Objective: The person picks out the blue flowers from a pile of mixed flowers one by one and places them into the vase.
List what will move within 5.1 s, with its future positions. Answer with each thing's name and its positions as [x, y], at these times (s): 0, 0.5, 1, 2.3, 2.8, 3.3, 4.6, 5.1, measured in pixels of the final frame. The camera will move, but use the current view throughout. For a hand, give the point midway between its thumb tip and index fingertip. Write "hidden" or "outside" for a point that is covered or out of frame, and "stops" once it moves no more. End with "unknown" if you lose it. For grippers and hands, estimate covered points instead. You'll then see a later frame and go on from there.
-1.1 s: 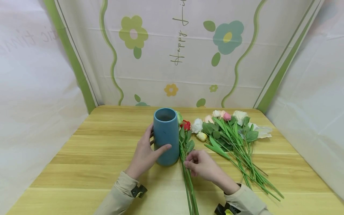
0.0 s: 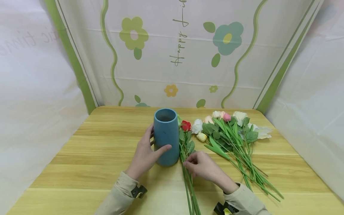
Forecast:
pink tulip: [227, 118] [227, 118] [227, 118] [227, 118] [227, 118] [227, 117] [231, 101] [233, 91]
right hand: [183, 167] [184, 169] [190, 168] [247, 149] [245, 155] [248, 154] [242, 144] [237, 139]

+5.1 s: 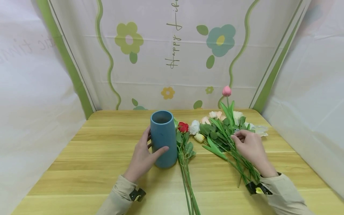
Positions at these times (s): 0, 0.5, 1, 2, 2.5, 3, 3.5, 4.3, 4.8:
pink tulip: [227, 91] [213, 97] [207, 99] [187, 108] [181, 121] [180, 123] [182, 124] [187, 126] [187, 126]
right hand: [234, 138] [221, 143] [216, 147] [195, 153] [189, 164] [189, 165] [196, 160] [233, 144] [238, 147]

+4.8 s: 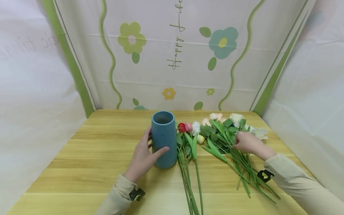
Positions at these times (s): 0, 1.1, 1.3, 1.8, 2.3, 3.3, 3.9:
pale blush tulip: [213, 116] [215, 111] [216, 111] [220, 107] [213, 104] [186, 120] [181, 125]
right hand: [238, 149] [234, 146] [230, 146] [231, 145] [220, 147] [192, 161] [188, 167]

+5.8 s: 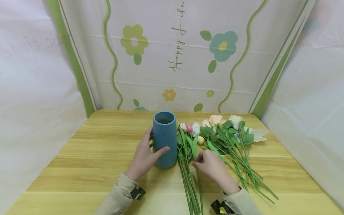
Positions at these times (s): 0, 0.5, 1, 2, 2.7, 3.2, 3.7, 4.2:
yellow tulip: [200, 140] [200, 140] [200, 140] [200, 141] [201, 141] [200, 140] [198, 138] [196, 133]
right hand: [194, 167] [226, 163] [233, 166] [231, 165] [231, 165] [233, 168] [233, 167] [226, 164]

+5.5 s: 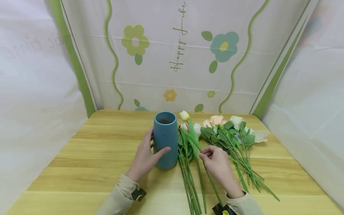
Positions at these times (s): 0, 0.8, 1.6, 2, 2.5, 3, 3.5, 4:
yellow tulip: [184, 116] [181, 122] stops
right hand: [201, 155] [188, 158] [186, 162] [186, 163] [189, 162] [207, 158] [235, 153] [242, 153]

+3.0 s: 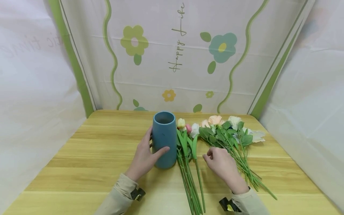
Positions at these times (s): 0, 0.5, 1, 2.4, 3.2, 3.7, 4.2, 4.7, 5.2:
peach rose: [215, 120] [215, 120] [215, 120] [217, 115] [218, 113] [218, 111] [217, 108] [216, 108] [213, 104]
right hand: [205, 158] [233, 153] [240, 152] [245, 153] [245, 153] [244, 151] [241, 149] [238, 148] [231, 145]

